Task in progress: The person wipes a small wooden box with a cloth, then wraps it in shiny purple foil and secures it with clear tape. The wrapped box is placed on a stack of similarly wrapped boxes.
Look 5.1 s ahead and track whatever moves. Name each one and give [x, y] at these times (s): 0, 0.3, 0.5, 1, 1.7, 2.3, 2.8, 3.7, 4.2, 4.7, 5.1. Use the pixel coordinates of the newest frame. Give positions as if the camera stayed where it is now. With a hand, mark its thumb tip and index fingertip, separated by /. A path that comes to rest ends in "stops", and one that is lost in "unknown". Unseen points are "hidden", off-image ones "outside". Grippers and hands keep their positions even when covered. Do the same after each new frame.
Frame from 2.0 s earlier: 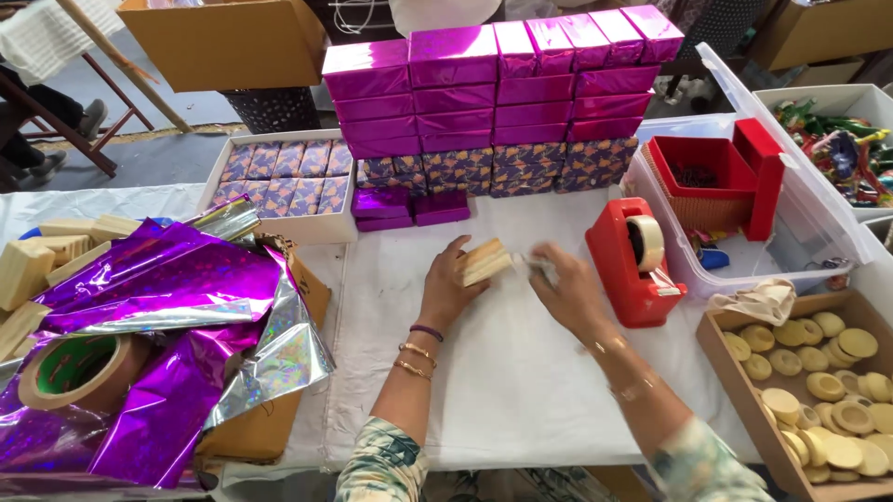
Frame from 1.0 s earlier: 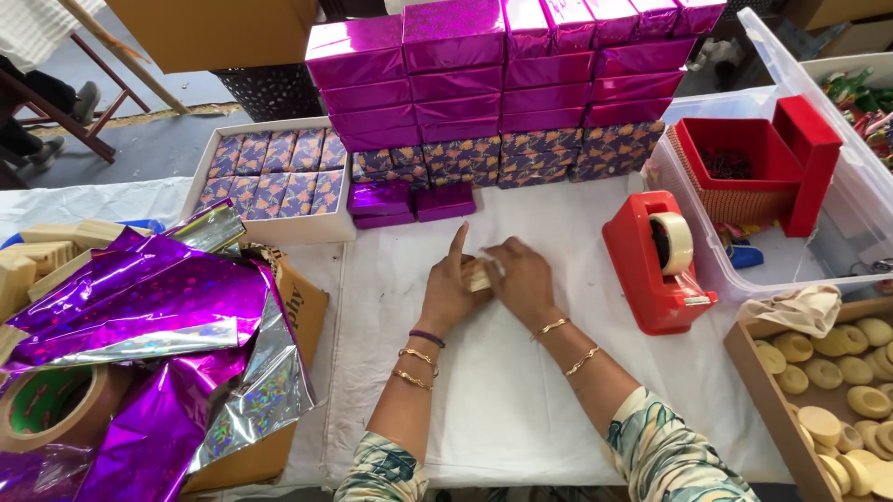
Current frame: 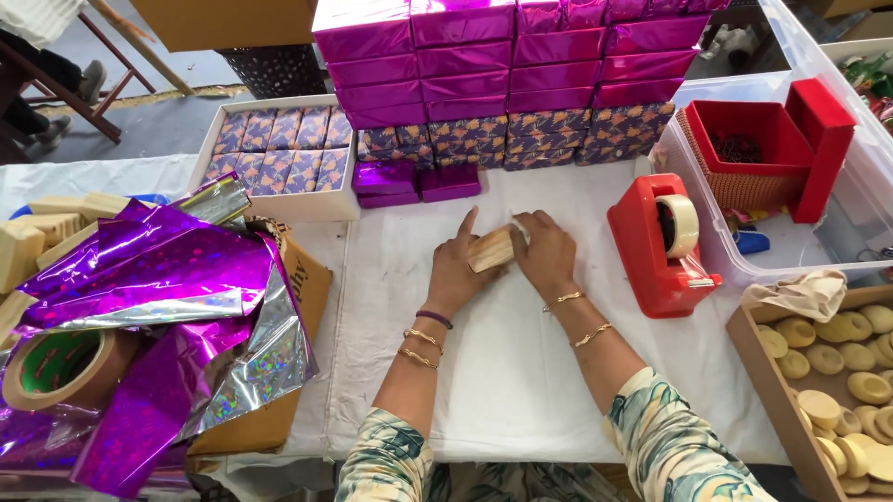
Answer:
small white cloth: [519, 230] [493, 247] [486, 248] [469, 249] [473, 265] [494, 238] [507, 232] [492, 243] [477, 247] [507, 239] [516, 238]
left hand: [505, 269]/[474, 204] [487, 264]/[472, 203] [506, 242]/[501, 197] [620, 479]/[660, 465] [546, 491]/[579, 495] [519, 278]/[486, 187] [491, 274]/[474, 208] [484, 269]/[471, 237] [480, 269]/[472, 236] [488, 263]/[485, 225] [499, 264]/[475, 203]
right hand: [509, 233]/[508, 221] [489, 255]/[482, 239] [499, 246]/[495, 228] [472, 250]/[472, 240] [482, 262]/[475, 248] [498, 252]/[492, 235] [502, 236]/[504, 228] [487, 246]/[487, 231] [477, 263]/[470, 244] [502, 244]/[498, 220] [508, 238]/[509, 224]

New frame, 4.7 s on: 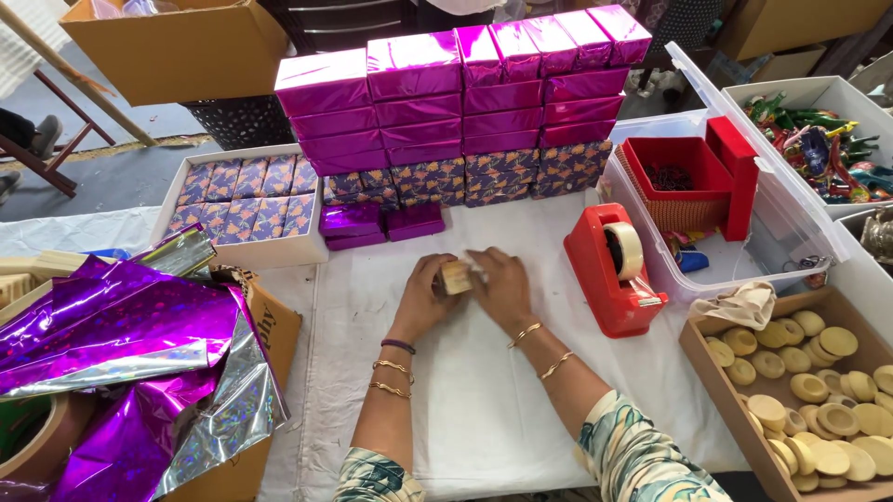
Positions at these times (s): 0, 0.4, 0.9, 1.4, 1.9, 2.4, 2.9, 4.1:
small stack of wooden blocks: [459, 276] [469, 275] [470, 284] [475, 280] [476, 279] [479, 280] [477, 279] [467, 285]
small white cloth: [476, 271] [484, 269] [471, 284] [493, 267] [500, 262] [502, 263] [494, 266] [468, 283]
left hand: [460, 295]/[454, 258] [470, 295]/[444, 237] [469, 297]/[449, 236] stops
right hand: [471, 275]/[467, 252] [477, 269]/[477, 256] [474, 273]/[472, 266] [488, 261]/[488, 256] [497, 256]/[495, 249] [501, 252]/[503, 250] [504, 252]/[503, 247] [471, 275]/[469, 271]

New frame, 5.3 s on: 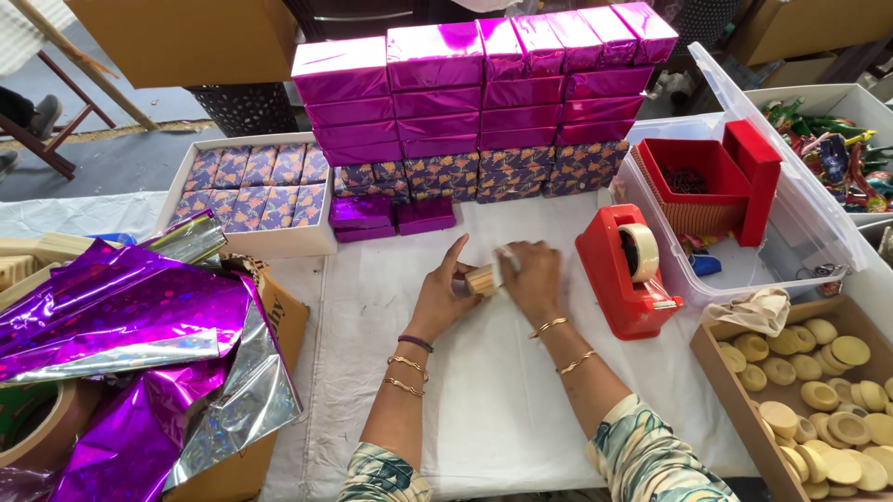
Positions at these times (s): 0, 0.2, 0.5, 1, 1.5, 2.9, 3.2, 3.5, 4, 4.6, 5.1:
small stack of wooden blocks: [484, 279] [482, 279] [479, 280] [480, 280] [481, 280] [489, 273] [489, 274] [503, 267] [500, 267] [485, 279] [487, 277]
small white cloth: [501, 265] [492, 271] [483, 273] [468, 283] [484, 271] [510, 251] [514, 245] [470, 273] [471, 275] [499, 263] [503, 260]
left hand: [483, 299]/[465, 233] [484, 300]/[466, 234] [483, 299]/[466, 232] [477, 295]/[464, 232] [482, 298]/[468, 233] [492, 298]/[475, 260] [493, 300]/[467, 244] stops
right hand: [504, 250]/[511, 246] [487, 264]/[490, 261] [489, 268]/[482, 260] [475, 273]/[472, 269] [487, 259]/[490, 259] [507, 251]/[508, 237] [501, 254]/[501, 241] [473, 275]/[470, 261] [478, 275]/[473, 264] [489, 261]/[495, 251] [492, 260]/[499, 247]

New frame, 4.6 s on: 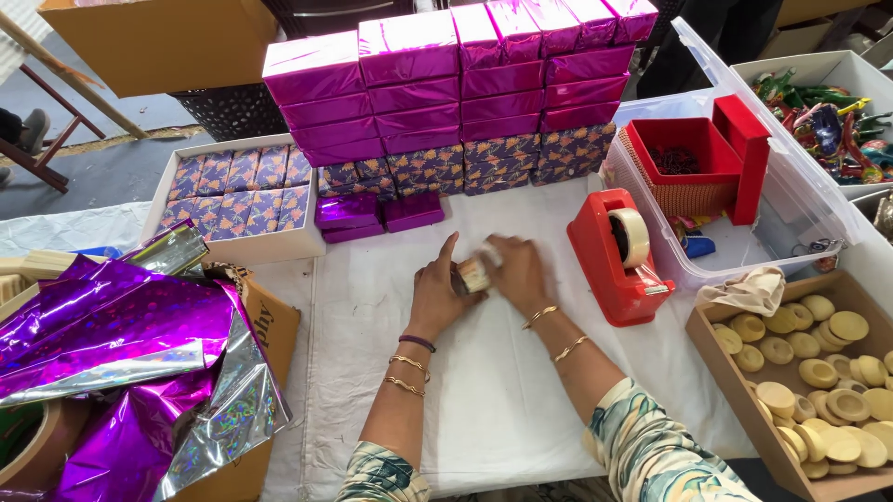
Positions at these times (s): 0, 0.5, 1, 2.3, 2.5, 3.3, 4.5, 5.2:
small white cloth: [490, 257] [493, 253] [514, 240] [482, 264] [506, 247] [492, 255] stops
right hand: [480, 255]/[485, 245] [483, 254]/[489, 241] [499, 243]/[505, 234] [476, 259]/[481, 247] [496, 243]/[504, 235] [483, 251]/[489, 245] [486, 248]/[492, 241] [487, 250]/[497, 239]

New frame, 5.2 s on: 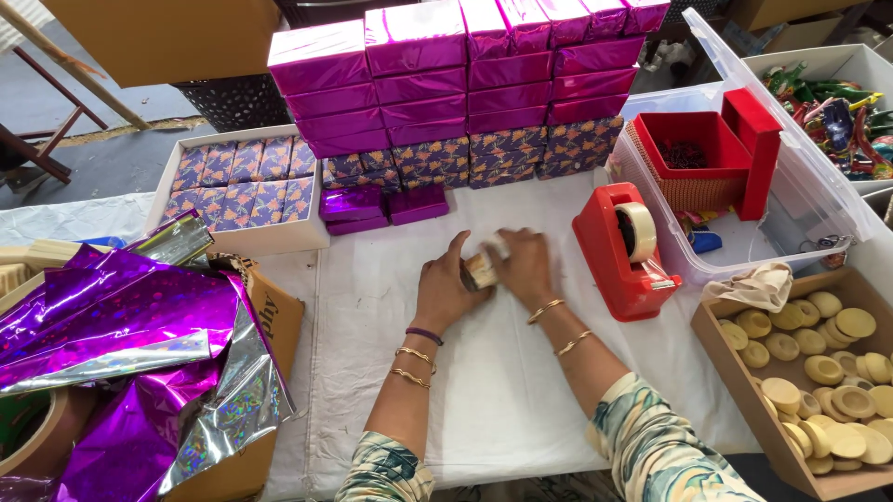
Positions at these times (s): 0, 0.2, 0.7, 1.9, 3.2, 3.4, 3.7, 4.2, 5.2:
small white cloth: [495, 248] [532, 219] [465, 265] [497, 234] [479, 257] [470, 261] [469, 257] [464, 257] [471, 254]
left hand: [491, 290]/[466, 231] [485, 269]/[468, 248] [475, 282]/[465, 252] [488, 280]/[456, 242] [483, 285]/[444, 219] [480, 284]/[444, 221] [462, 282]/[443, 222] [462, 276]/[429, 215] [478, 287]/[440, 222]
right hand: [486, 246]/[497, 234] [520, 218]/[528, 219] [461, 267]/[463, 259] [497, 237]/[497, 230] [481, 261]/[482, 243] [469, 270]/[464, 255] [468, 273]/[461, 256] [457, 279]/[453, 268] [473, 264]/[464, 250]

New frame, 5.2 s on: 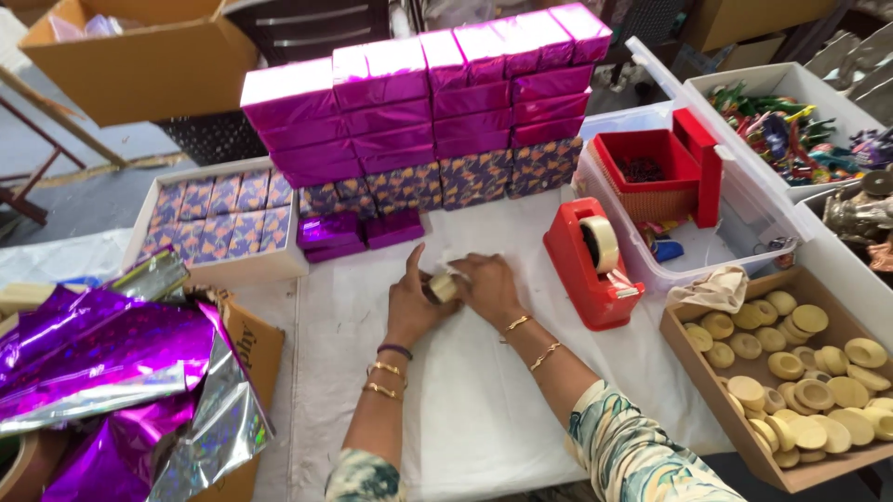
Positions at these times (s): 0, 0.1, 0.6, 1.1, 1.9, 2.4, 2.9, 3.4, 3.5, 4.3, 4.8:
small stack of wooden blocks: [446, 286] [452, 278] [442, 285] [458, 274] [451, 284] [451, 279] [462, 270] [462, 272] [453, 281] [448, 282] [442, 285]
small white cloth: [452, 272] [475, 255] [440, 277] [492, 239] [460, 271] [471, 250] [449, 264] [446, 265] [480, 263] [458, 264] [435, 274]
left hand: [460, 304]/[420, 242] [461, 304]/[422, 241] [458, 300]/[414, 236] [442, 272]/[427, 255] [458, 302]/[444, 283] [459, 299]/[446, 279] [452, 295]/[443, 283] [451, 298]/[442, 284] [461, 299]/[446, 281] [459, 297]/[446, 280] [450, 299]/[442, 287]
right hand: [454, 282]/[445, 269] [474, 268]/[469, 256] [458, 281]/[445, 260] [497, 238]/[495, 233] [455, 276]/[451, 267] [461, 269]/[457, 261] [440, 282]/[438, 276] [440, 287]/[437, 280] [463, 267]/[461, 260] [461, 269]/[453, 248] [451, 282]/[439, 253]

